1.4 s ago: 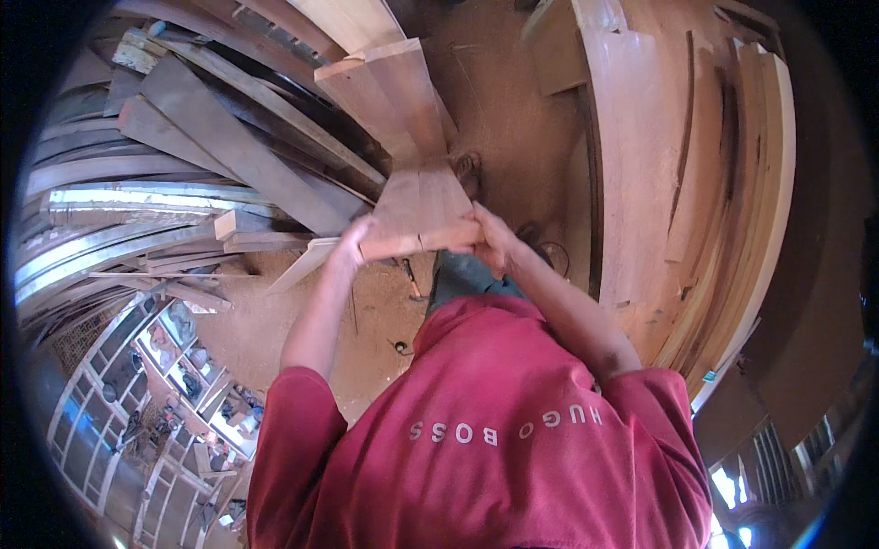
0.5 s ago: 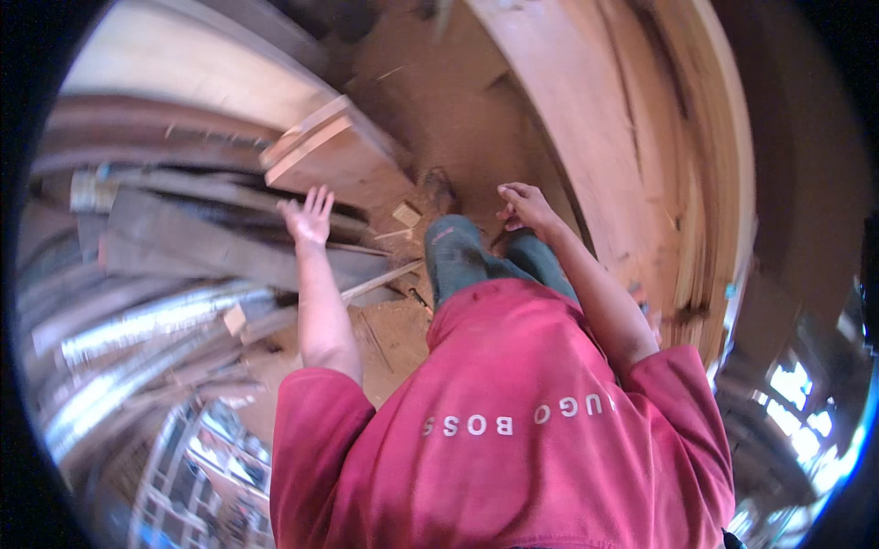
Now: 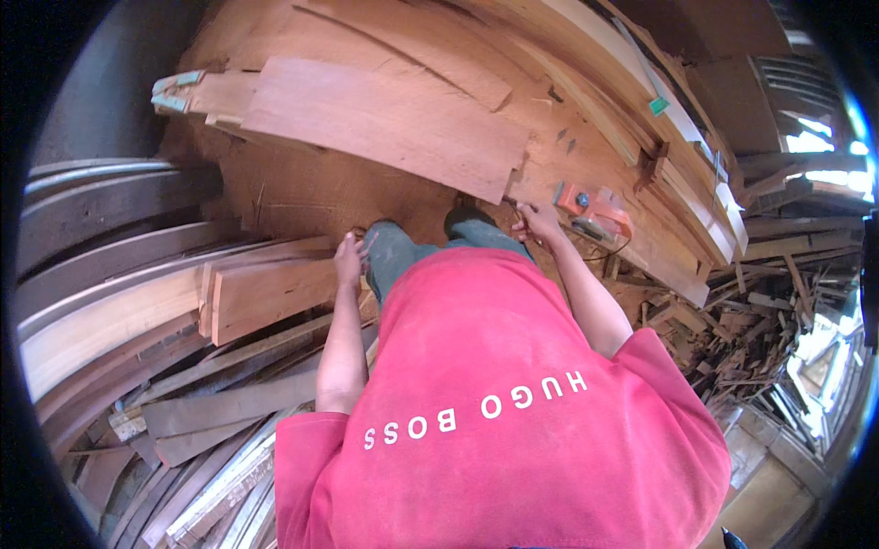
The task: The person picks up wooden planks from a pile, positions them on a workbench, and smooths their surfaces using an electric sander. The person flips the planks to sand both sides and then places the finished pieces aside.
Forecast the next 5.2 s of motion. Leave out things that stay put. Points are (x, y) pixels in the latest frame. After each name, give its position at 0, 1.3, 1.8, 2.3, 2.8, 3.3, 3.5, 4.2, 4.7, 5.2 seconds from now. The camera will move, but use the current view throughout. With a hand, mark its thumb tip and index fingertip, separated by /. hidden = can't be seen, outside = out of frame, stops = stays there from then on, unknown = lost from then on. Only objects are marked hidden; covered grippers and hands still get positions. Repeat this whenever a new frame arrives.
wide wooden plank with stepped ends: (389, 125) (438, 111) (416, 111) (394, 136) (410, 140) (414, 149) (452, 151) stops
left hand: (350, 234)/(353, 236) (487, 143)/(478, 161) (438, 123)/(435, 133) (410, 204)/(413, 206) (419, 212)/(420, 216) (425, 256)/(417, 240) (460, 257)/(448, 236) (486, 233)/(486, 214) (492, 233)/(496, 211) (489, 234)/(493, 214)
right hand: (518, 205)/(515, 206) (607, 191)/(602, 185) (601, 189)/(595, 186) (599, 180)/(593, 176) (515, 170)/(496, 188) (513, 197)/(502, 194) (558, 185)/(541, 177) (508, 151)/(502, 135) (421, 168)/(426, 161) (432, 96)/(430, 91)

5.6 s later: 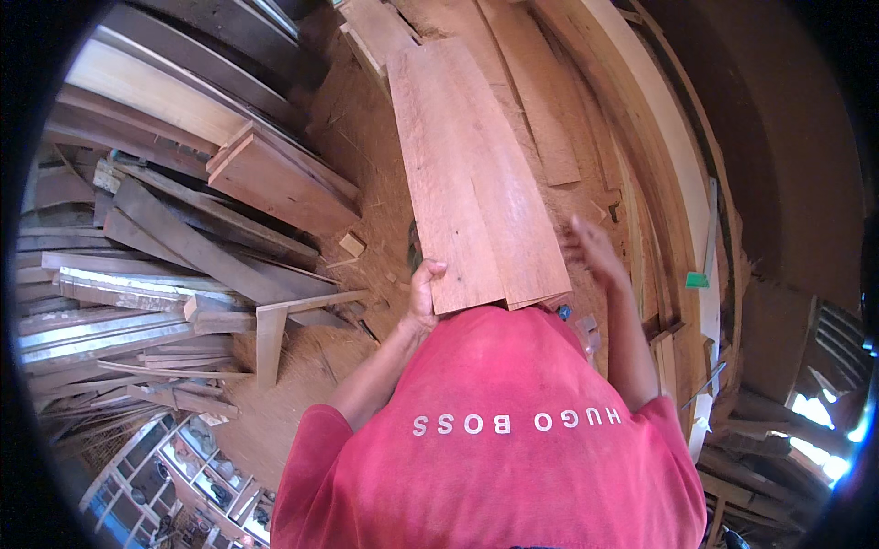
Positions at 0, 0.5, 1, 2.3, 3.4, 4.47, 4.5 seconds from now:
wide wooden plank with stepped ends: (471, 170) (478, 190) (527, 166) (502, 152) (493, 153) (469, 89) (461, 80)
left hand: (441, 264)/(460, 251) (434, 272)/(455, 249) (550, 257)/(553, 255) (401, 82)/(407, 82) (413, 89)/(417, 91) (414, 136)/(443, 156) (416, 132)/(454, 153)
right hand: (570, 225)/(565, 225) (565, 274)/(558, 251) (608, 271)/(587, 256) (608, 291)/(596, 292) (601, 292)/(589, 293) (524, 154)/(526, 166) (515, 140)/(520, 154)

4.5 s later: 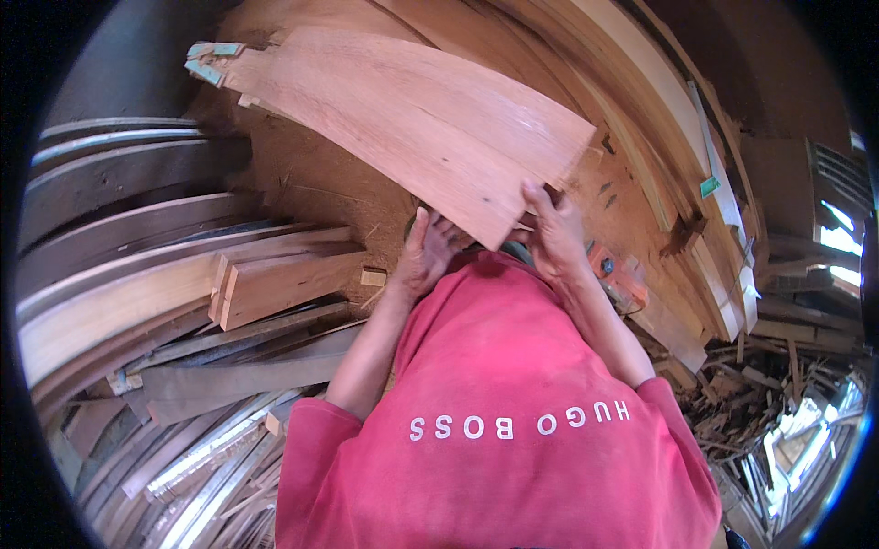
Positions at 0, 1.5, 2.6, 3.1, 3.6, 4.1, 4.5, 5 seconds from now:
wide wooden plank with stepped ends: (423, 124) (375, 97) (402, 180) (396, 175) (397, 169) (354, 115) (396, 129) (372, 122)
left hand: (412, 206)/(453, 197) (420, 150)/(424, 162) (448, 273)/(442, 273) (449, 265)/(446, 262) (406, 334)/(416, 274) (324, 320)/(342, 251) (391, 274)/(401, 232) (409, 207)/(421, 201)
right hand: (528, 182)/(526, 177) (592, 233)/(586, 230) (567, 241)/(563, 237) (518, 239)/(516, 231) (601, 183)/(572, 202) (633, 276)/(633, 254) (628, 294)/(629, 278) (635, 283)/(636, 276)

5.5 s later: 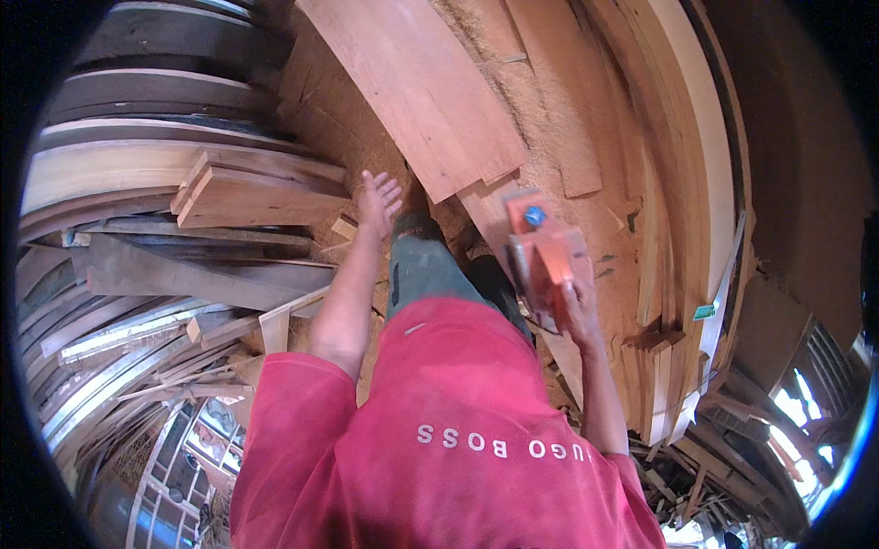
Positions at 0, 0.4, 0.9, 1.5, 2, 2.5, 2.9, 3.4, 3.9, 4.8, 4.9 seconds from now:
orange electric planer with blue knob: (547, 258) (461, 210) (403, 121) (398, 127) (422, 163) (301, 6) (311, 6) (455, 215) (339, 57) (322, 45) (359, 94)
left hand: (366, 171)/(386, 175) (342, 137)/(381, 133) (350, 140)/(395, 133) (338, 160)/(373, 154) (365, 170)/(407, 166) (375, 176)/(422, 176) (376, 182)/(421, 180) (372, 175)/(416, 168) (383, 181)/(428, 183) (376, 173)/(412, 162) (376, 168)/(413, 160)
right hand: (563, 281)/(552, 287) (476, 247)/(475, 244) (420, 159)/(429, 167) (426, 150)/(441, 174) (445, 192)/(449, 200) outside/(324, 7) outside (483, 251)/(484, 265) (363, 78)/(373, 84) (322, 29)/(339, 33) (375, 105)/(385, 96)

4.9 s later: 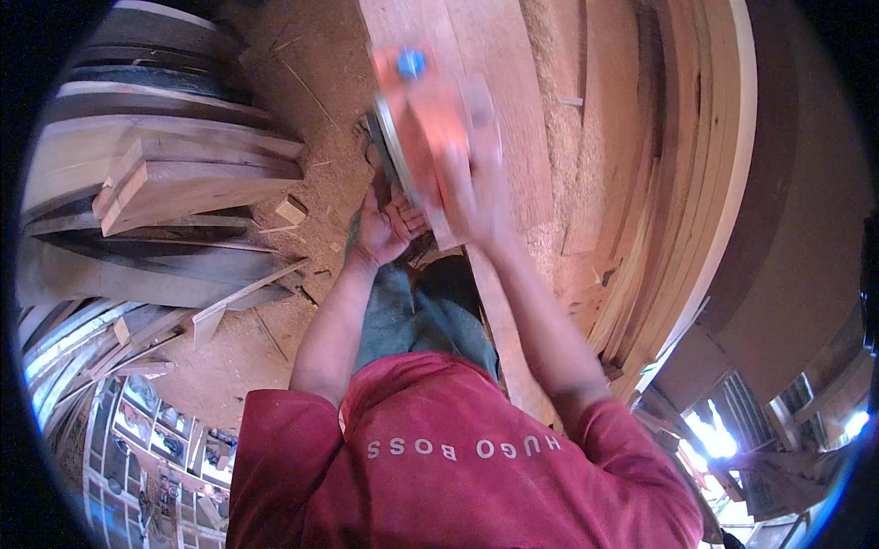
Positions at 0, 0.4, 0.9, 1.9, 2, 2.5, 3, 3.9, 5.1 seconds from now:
orange electric planer with blue knob: (435, 135) (472, 262) (395, 1) (470, 239) (476, 260) (408, 37) outside (469, 246) outside
left hand: (369, 182)/(418, 182) (370, 179)/(421, 187) (370, 192)/(419, 199) (361, 152)/(416, 160) (359, 153)/(414, 159) (365, 169)/(418, 181) (367, 170)/(419, 184) (357, 162)/(411, 172) (364, 183)/(410, 188)
right hand: (438, 147)/(439, 121) (484, 308)/(475, 298) outside/(397, 15) (490, 289)/(475, 286) (496, 310)/(480, 299) (417, 42)/(409, 63) unknown

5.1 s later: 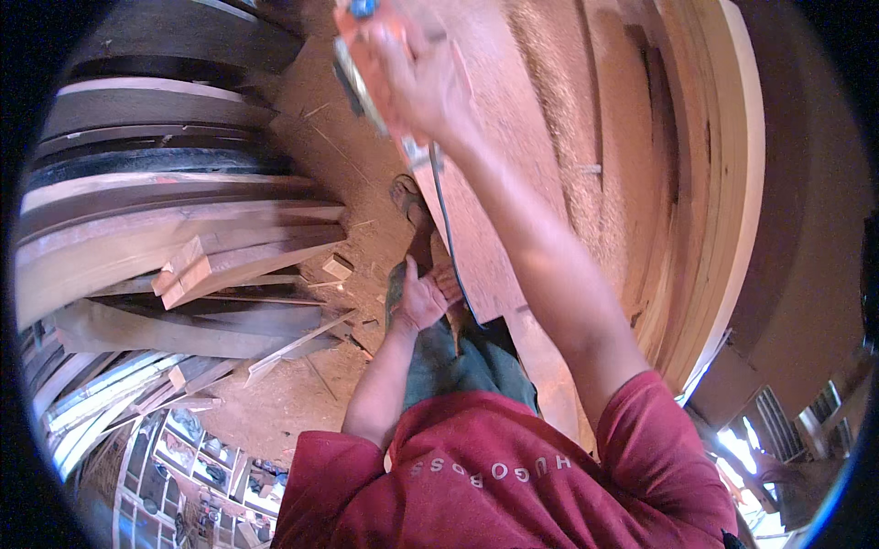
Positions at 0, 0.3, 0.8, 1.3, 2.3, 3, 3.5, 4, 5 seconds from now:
wide wooden plank with stepped ends: (483, 135) (483, 135) (483, 135) (483, 135) (483, 135) (483, 135) (483, 135) (483, 135) (460, 170)
orange electric planer with blue knob: (391, 66) (488, 283) (457, 226) (357, 14) (512, 340) (425, 142) outside (460, 125) (528, 143)
left hand: (411, 256)/(453, 261) (406, 252)/(455, 247) (412, 255)/(456, 252) (422, 258)/(470, 266) (385, 215)/(441, 212) (398, 226)/(448, 228) (401, 225)/(452, 235) (362, 185)/(396, 178) (385, 118)/(387, 131)
right hand: (376, 32)/(388, 48) (496, 326)/(492, 308) (469, 254)/(464, 253) outside/(363, 18) (528, 389)/(520, 372) (445, 168)/(438, 184) outside (477, 67)/(469, 96) (542, 128)/(530, 118)

